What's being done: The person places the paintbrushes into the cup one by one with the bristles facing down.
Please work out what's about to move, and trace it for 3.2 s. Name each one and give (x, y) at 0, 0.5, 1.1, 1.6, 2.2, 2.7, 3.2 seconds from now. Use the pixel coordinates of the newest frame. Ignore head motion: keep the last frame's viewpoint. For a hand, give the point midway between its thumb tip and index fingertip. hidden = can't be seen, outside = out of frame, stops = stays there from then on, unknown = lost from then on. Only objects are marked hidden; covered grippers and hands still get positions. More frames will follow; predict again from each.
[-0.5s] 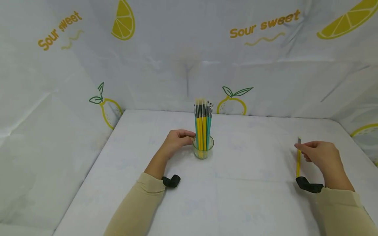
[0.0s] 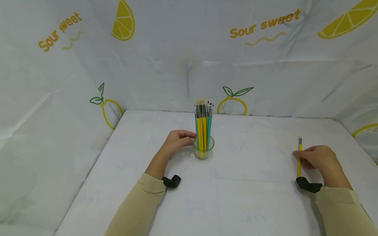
yellow paintbrush: (299, 159) (292, 151) (282, 140) (260, 125) (233, 116) (216, 125) (211, 129)

